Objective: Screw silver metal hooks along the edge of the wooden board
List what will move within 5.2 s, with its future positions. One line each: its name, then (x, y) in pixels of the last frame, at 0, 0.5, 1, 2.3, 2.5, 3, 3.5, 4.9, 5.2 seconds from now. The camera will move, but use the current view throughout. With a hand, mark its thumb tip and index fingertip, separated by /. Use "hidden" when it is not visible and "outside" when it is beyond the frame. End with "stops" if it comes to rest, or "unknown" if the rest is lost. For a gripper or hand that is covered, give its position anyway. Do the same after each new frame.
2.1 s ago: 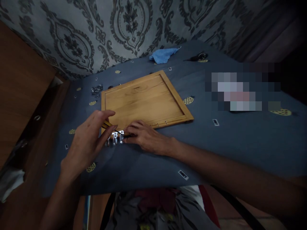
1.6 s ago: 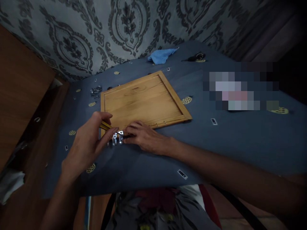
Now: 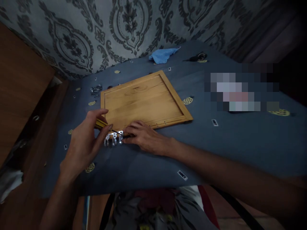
left hand: (109, 124)/(108, 112) (112, 125)/(114, 113) (114, 122)/(113, 111) (116, 112)/(119, 120) (112, 112)/(118, 120) (103, 107)/(111, 114) (79, 96)/(99, 116) (108, 111)/(111, 123) (111, 107)/(111, 119)

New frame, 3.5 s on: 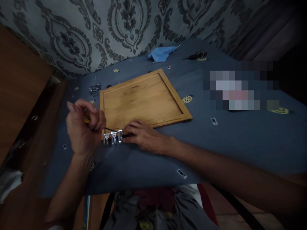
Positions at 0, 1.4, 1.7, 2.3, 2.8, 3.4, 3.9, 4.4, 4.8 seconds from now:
yellow and black screwdriver: (101, 127) (107, 129) (107, 126) (107, 125) (104, 125) (104, 127) (104, 126) (108, 127) (110, 129)
left hand: (77, 95)/(97, 115) (106, 110)/(110, 123) (110, 106)/(110, 119) (98, 98)/(110, 118) (91, 100)/(103, 113) (95, 104)/(105, 116) (103, 102)/(110, 118) (115, 109)/(121, 123) (117, 121)/(124, 125)

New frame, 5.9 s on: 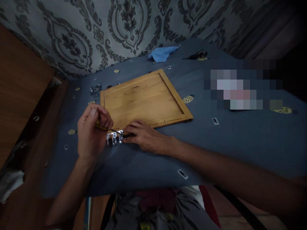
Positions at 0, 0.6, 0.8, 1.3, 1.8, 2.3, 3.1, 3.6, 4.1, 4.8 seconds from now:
yellow and black screwdriver: (104, 128) (102, 129) (103, 130) (101, 129) (99, 129) (97, 128) (92, 131) (95, 132) (101, 127) (107, 127)
left hand: (103, 105)/(106, 115) (97, 106)/(102, 118) (98, 106)/(103, 118) (103, 109)/(106, 119) (107, 113)/(112, 117) (101, 116)/(109, 117) (90, 110)/(92, 115) (96, 112)/(98, 117) (111, 109)/(114, 115) (111, 107)/(114, 107)

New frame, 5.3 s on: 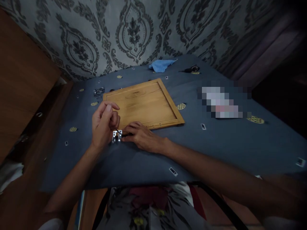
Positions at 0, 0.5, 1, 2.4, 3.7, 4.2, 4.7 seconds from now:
left hand: (115, 102)/(117, 110) (103, 98)/(109, 109) (106, 104)/(110, 113) (113, 107)/(121, 110) (115, 104)/(116, 108) (109, 105)/(109, 111) (110, 106)/(111, 112)

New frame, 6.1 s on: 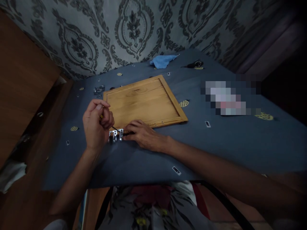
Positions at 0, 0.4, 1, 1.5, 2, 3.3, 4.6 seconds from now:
left hand: (107, 101)/(107, 107) (106, 103)/(106, 109) (108, 107)/(109, 112) (112, 109)/(114, 113) (122, 110)/(122, 116) (108, 103)/(109, 109) (112, 110)/(112, 124)

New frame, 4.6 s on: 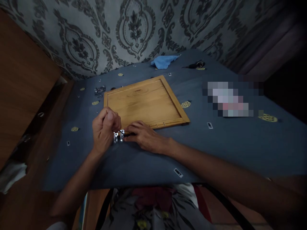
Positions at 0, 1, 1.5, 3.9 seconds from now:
yellow and black screwdriver: (111, 127) (105, 124) (105, 120) (119, 109)
left hand: (113, 111)/(113, 125) (93, 97)/(96, 118) (99, 101)/(102, 115) (111, 110)/(109, 109)
right hand: (131, 140)/(122, 141) (131, 139)/(123, 140) (131, 139)/(122, 141) (131, 133)/(130, 133)

